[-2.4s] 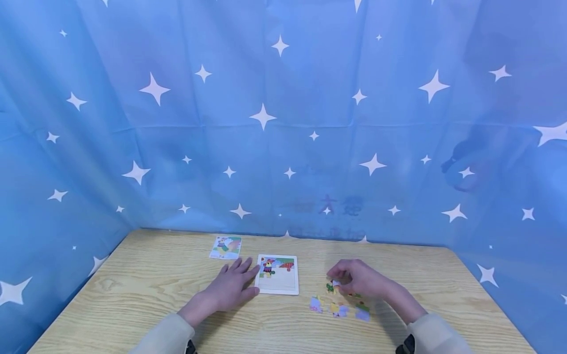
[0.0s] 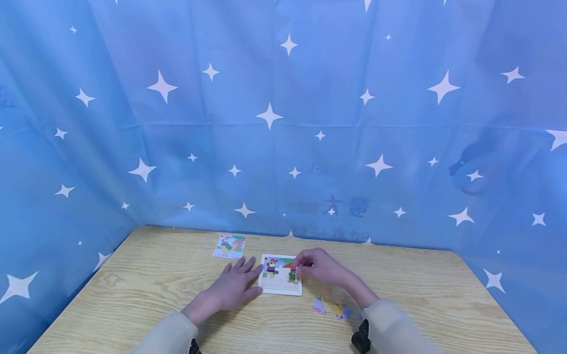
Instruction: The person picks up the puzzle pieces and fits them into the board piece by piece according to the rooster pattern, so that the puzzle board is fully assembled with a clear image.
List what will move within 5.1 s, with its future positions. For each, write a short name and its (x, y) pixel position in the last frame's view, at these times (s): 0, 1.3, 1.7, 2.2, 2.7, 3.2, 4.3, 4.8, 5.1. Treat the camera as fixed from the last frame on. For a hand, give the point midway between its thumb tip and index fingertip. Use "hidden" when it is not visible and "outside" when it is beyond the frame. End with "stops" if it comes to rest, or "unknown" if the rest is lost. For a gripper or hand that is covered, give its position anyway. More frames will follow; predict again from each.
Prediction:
green and yellow center puzzle piece: (293, 275) (279, 272) stops
right hand: (301, 270) (283, 267) (283, 268) (286, 270) (283, 276) (284, 274) (354, 288) (359, 294) (359, 294)

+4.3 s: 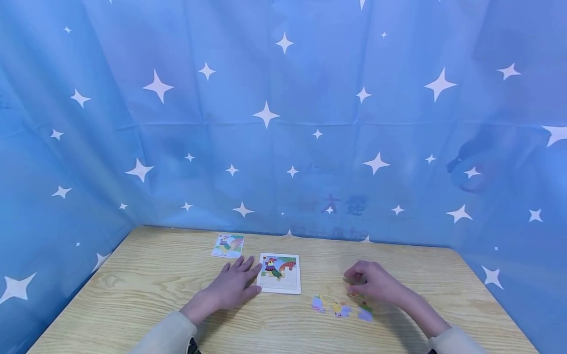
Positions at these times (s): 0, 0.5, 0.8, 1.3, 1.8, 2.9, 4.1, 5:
orange rooster tail puzzle piece: (353, 290) (354, 289) (353, 289) (351, 287) (345, 286) (298, 275) (286, 271) (286, 271)
right hand: (352, 286) (357, 291) (357, 292) (357, 291) (351, 287) (307, 274) (293, 270) (292, 270)

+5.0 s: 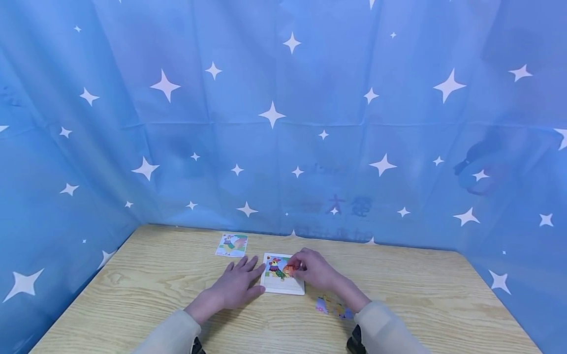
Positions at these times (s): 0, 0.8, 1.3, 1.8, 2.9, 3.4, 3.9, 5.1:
purple and yellow corner puzzle piece: (322, 305) (322, 305) (322, 305) (322, 305) (321, 304) (321, 304) (313, 300) (273, 281)
right hand: (296, 271) (297, 272) (297, 273) (312, 271) (330, 305) (329, 305) (321, 296) (283, 277)

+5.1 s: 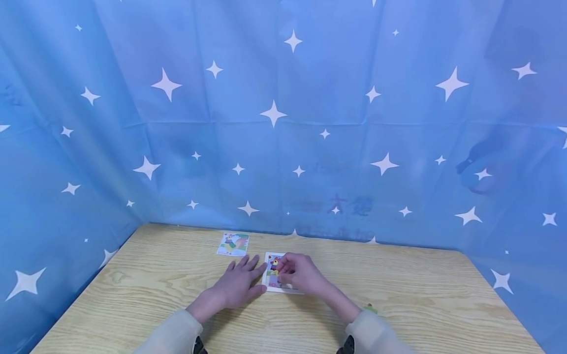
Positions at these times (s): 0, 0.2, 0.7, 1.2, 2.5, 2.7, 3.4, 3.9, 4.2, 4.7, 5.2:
right hand: (285, 276) (283, 277) (280, 279) (279, 280) (280, 284) (280, 283) (307, 266) (338, 295) (350, 308) (354, 312) (355, 310)

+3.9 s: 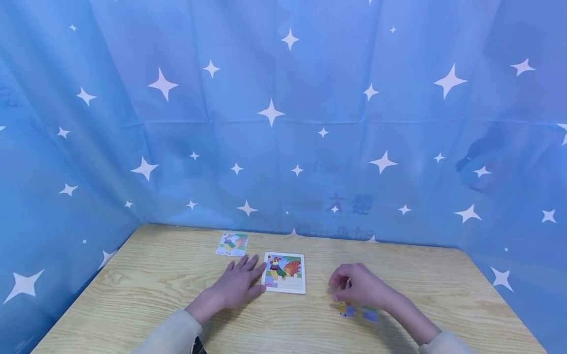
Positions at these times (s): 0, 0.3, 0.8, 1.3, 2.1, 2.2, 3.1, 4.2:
yellow rooster feet puzzle piece: (346, 310) (345, 310) (345, 310) (345, 309) (309, 282) (303, 280) (284, 280) (283, 281)
right hand: (337, 294) (349, 307) (354, 311) (354, 309) (321, 282) (316, 279) (293, 279) (292, 280)

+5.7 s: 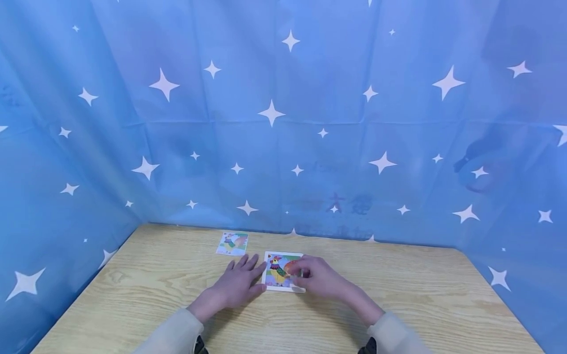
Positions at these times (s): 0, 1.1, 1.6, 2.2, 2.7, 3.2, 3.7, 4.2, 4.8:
purple and green corner puzzle piece: (370, 315) (370, 315) (374, 317) (375, 316) (375, 316) (371, 317) (349, 300) (330, 288) (304, 281)
right hand: (296, 279) (366, 309) (377, 312) (384, 316) (385, 318) (381, 315) (357, 295) (338, 283) (313, 276)

